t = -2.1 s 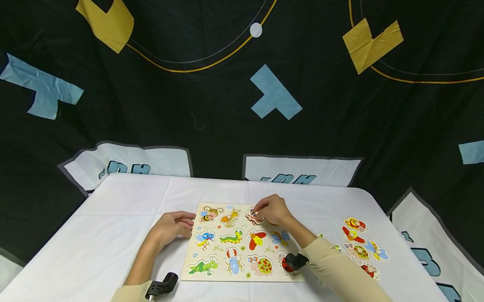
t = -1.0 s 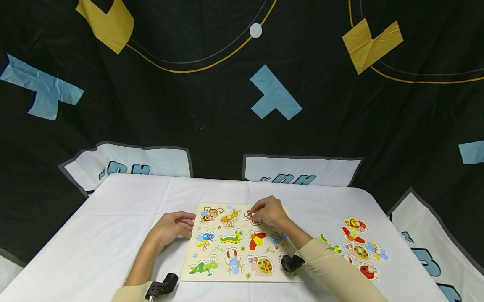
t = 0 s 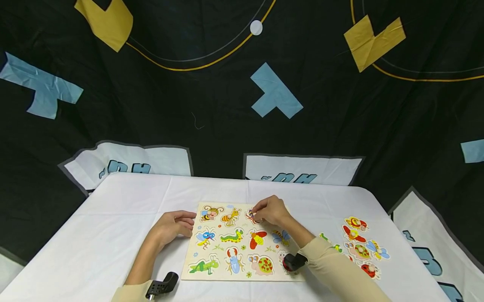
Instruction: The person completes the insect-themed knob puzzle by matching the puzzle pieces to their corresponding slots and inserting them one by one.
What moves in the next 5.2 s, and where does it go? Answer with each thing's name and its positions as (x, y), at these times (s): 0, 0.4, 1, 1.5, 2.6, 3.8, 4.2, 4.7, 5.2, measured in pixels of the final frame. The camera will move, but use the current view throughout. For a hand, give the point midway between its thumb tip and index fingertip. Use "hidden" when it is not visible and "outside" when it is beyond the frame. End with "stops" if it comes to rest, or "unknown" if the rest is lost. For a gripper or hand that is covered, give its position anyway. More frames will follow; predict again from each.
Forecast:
right hand: (247, 214) (250, 209) (270, 205) (287, 205) (324, 205) (348, 218) stops

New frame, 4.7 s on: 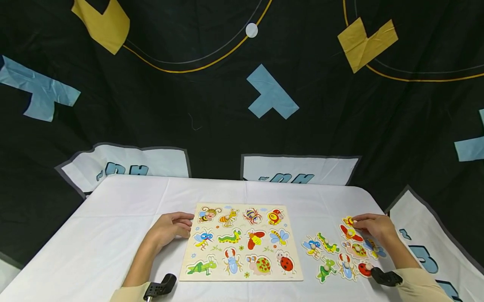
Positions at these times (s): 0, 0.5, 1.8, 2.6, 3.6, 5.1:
red and yellow bee puzzle piece: (352, 222) (351, 222) (329, 213) (310, 208) (287, 210) (275, 216)
right hand: (346, 221) (346, 221) (324, 210) (305, 206) (283, 206) (270, 213)

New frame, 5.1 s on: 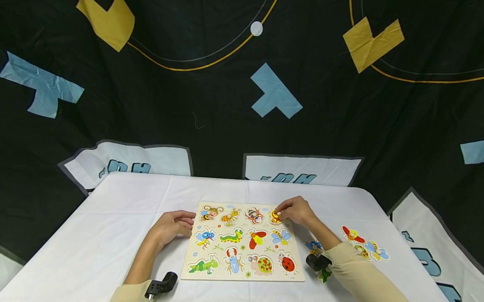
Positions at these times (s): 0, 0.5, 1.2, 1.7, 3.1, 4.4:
right hand: (272, 213) (271, 214) (271, 215) (273, 214) (297, 211) (319, 218)

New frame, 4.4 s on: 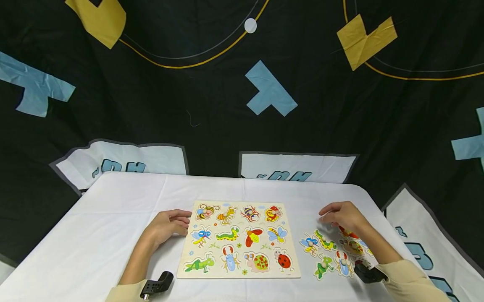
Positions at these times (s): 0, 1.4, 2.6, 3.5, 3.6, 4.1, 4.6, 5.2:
blue mosquito puzzle piece: (309, 245) (309, 246) (307, 244) (291, 233) (288, 232) (277, 229) (261, 228) (245, 226)
right hand: (314, 215) (301, 243) (300, 242) (285, 230) (283, 229) (271, 227) (256, 226) (240, 226)

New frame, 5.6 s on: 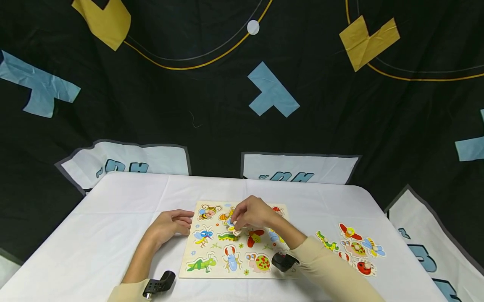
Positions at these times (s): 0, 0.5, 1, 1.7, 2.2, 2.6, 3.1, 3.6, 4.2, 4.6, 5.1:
blue mosquito puzzle piece: (232, 226) (224, 228) (212, 234) (203, 238) stops
right hand: (228, 224) (218, 226) (209, 230) (199, 235) (196, 236) (195, 236) (196, 237) (196, 237) (196, 236) (200, 232) (217, 227)

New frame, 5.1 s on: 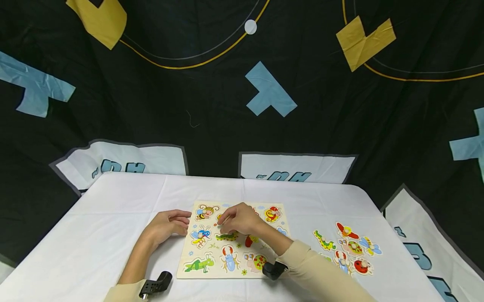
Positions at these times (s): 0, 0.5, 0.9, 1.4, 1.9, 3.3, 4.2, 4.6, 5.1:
green caterpillar puzzle piece: (324, 242) (324, 242) (324, 242) (324, 242) (324, 242) (324, 241) (324, 241) (322, 240) (312, 234)
right hand: (215, 227) (236, 223) (252, 220) (272, 218) (291, 220) (313, 236) (314, 238) (313, 236) (304, 231)

